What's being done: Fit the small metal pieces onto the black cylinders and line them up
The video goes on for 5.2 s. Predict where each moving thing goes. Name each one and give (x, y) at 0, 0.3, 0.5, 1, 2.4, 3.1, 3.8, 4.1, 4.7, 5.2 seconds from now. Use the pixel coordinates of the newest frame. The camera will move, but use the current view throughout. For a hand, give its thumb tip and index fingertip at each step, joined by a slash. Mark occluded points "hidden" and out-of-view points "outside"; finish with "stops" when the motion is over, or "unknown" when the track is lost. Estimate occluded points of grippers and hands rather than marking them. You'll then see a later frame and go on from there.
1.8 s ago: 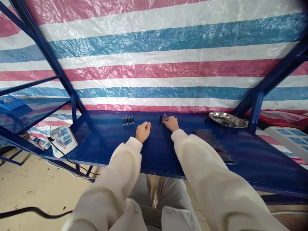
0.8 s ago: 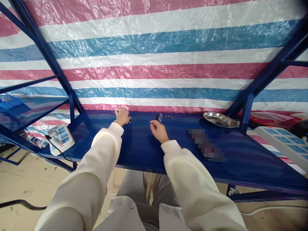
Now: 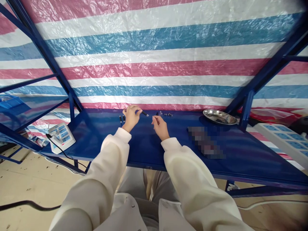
black cylinder: (144, 114) (150, 117) (150, 119) (150, 120) (150, 120) (149, 120) (150, 120) (145, 119) (141, 121) (147, 124)
small silvery cap: (148, 116) (155, 118) (155, 119) (155, 119) (154, 120) (153, 119) (154, 120) (151, 119) (151, 116) (150, 123)
left hand: (140, 110)/(141, 112) (146, 116)/(147, 117) (148, 118)/(148, 118) (148, 121)/(149, 120) (146, 119)/(147, 125) (148, 121)/(148, 121) (147, 119)/(147, 125) (142, 116)/(143, 122) (146, 117)/(144, 120) (146, 119)/(145, 121)
right hand: (153, 118)/(151, 118) (156, 116)/(154, 118) (157, 116)/(155, 118) (156, 117)/(154, 119) (154, 118)/(155, 120) (154, 117)/(154, 121) (154, 117)/(154, 122) (152, 118)/(152, 122) (150, 122)/(150, 123) (148, 126)/(150, 128)

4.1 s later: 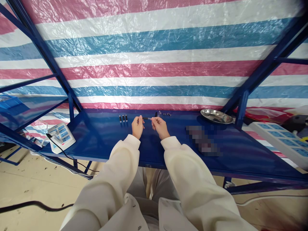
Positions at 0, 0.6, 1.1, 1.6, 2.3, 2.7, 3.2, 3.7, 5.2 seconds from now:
black cylinder: (145, 119) (141, 120) (147, 124) (156, 118) (156, 119) (156, 119) hidden hidden hidden
black cylinder: (127, 117) (127, 117) (127, 117) (127, 117) (127, 117) (127, 117) (127, 117) (127, 117) (148, 123)
small silvery cap: (150, 119) (151, 116) (149, 122) (159, 119) (160, 119) (159, 119) hidden hidden hidden
small silvery cap: (127, 121) (127, 121) (127, 121) (127, 121) (127, 121) (127, 121) (127, 121) hidden (152, 123)
left hand: (141, 115)/(143, 122) (145, 117)/(143, 120) (145, 118)/(144, 121) (142, 118)/(143, 120) (143, 119)/(144, 120) (143, 119)/(144, 121) (145, 120)/(146, 119) (126, 118)/(127, 113) (146, 119)/(144, 128)
right hand: (152, 118)/(151, 121) (150, 121)/(149, 122) (148, 126)/(150, 128) (157, 121)/(157, 122) (160, 122)/(160, 122) (159, 122)/(160, 122) (156, 117)/(154, 115) (151, 121)/(148, 119) (152, 118)/(151, 126)

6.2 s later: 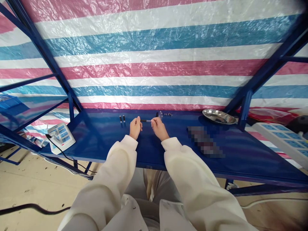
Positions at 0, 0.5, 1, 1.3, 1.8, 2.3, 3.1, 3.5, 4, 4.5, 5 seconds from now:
black cylinder: (144, 121) (144, 120) (139, 118) (144, 121) (155, 121) (157, 121) (156, 121) (156, 121) (156, 121) hidden hidden
black cylinder: (124, 118) (124, 118) (124, 118) (124, 118) (124, 118) (124, 118) (124, 118) (124, 118) (127, 117) (147, 118) (147, 122)
small silvery cap: (149, 121) (148, 121) (148, 123) (156, 126) (161, 122) (161, 123) (161, 121) hidden hidden hidden hidden
small silvery cap: (124, 121) (124, 121) (124, 121) (124, 121) (124, 121) (124, 121) hidden hidden hidden (152, 119) (152, 122)
left hand: (140, 116)/(141, 125) (143, 117)/(143, 120) (141, 117)/(139, 119) (146, 122)/(144, 123) (156, 123)/(155, 123) (157, 123)/(156, 123) (136, 114)/(135, 111) (123, 117)/(123, 117) (128, 116)/(128, 117) (146, 118)/(146, 117) (148, 120)/(147, 122)
right hand: (152, 120)/(152, 122) (150, 122)/(147, 122) (150, 126)/(150, 126) (156, 128)/(155, 127) (160, 125)/(161, 125) (160, 124)/(161, 125) (160, 123)/(164, 122) (162, 121)/(163, 122) (162, 120)/(163, 121) (153, 119)/(152, 122) (153, 119)/(155, 126)

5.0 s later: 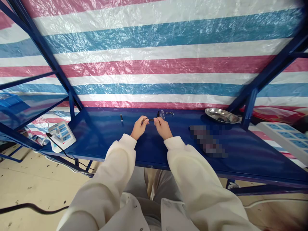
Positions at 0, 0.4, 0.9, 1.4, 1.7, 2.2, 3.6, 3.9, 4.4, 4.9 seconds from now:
black cylinder: (149, 121) (149, 121) (146, 120) (145, 121) (145, 121) (148, 122) (157, 124) stops
small silvery cap: (154, 121) (153, 121) (150, 121) (149, 121) (149, 122) (161, 125) (162, 125) hidden hidden hidden
left hand: (149, 119)/(148, 121) (147, 117)/(147, 125) (144, 115)/(144, 124) (143, 115)/(144, 122) (146, 117)/(145, 120) (152, 124)/(150, 124) (158, 126)/(156, 125) (138, 115)/(131, 106) (128, 116)/(115, 114) (131, 113)/(129, 115)
right hand: (154, 118)/(156, 125) (153, 119)/(154, 125) (151, 120)/(152, 124) (150, 122)/(149, 122) (150, 124)/(150, 125) (160, 126)/(161, 126) (161, 126)/(163, 126) (161, 121)/(166, 124) (166, 116)/(169, 122) (163, 116)/(164, 122)

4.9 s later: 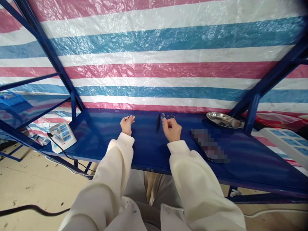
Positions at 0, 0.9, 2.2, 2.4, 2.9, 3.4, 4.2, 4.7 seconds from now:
black cylinder: (128, 119) (149, 124) (148, 125) (154, 127) (159, 131) (158, 131) (155, 128) (144, 119)
small silvery cap: hidden (154, 125) (163, 130) (164, 131) (164, 131) (164, 132) (164, 132) hidden
left hand: (132, 115)/(130, 117) (150, 124)/(151, 122) (153, 127)/(151, 127) (158, 130)/(156, 131) (160, 132)/(158, 133) (157, 130)/(158, 127) (155, 128)/(156, 128) (141, 118)/(142, 119)
right hand: (164, 119)/(165, 125) (155, 123)/(154, 129) (162, 131)/(162, 132) (164, 132)/(164, 133) (163, 132)/(164, 132) (163, 133)/(165, 132) (163, 133)/(165, 132) (157, 129)/(158, 131)

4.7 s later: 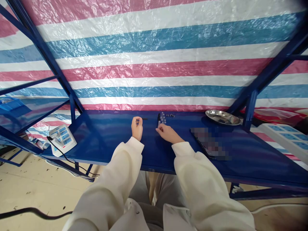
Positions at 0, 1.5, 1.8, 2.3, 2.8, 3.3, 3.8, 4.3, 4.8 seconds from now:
black cylinder: (143, 119) (147, 124) (147, 122) (146, 121) (130, 116) (124, 120) (124, 121) (125, 121) (127, 121)
left hand: (140, 118)/(141, 120) (147, 119)/(147, 120) (152, 123)/(151, 123) (151, 123)/(149, 125) (133, 119)/(132, 120) (126, 124)/(125, 124) (125, 125)/(124, 125) (127, 124)/(121, 120) (138, 126)/(137, 118)
right hand: (157, 129)/(158, 131) (149, 127)/(149, 127) (151, 125)/(149, 124) (151, 127)/(148, 121) (155, 124)/(150, 121) (162, 121)/(158, 118) (169, 129)/(167, 127) (166, 132)/(165, 129) (165, 131)/(164, 129)

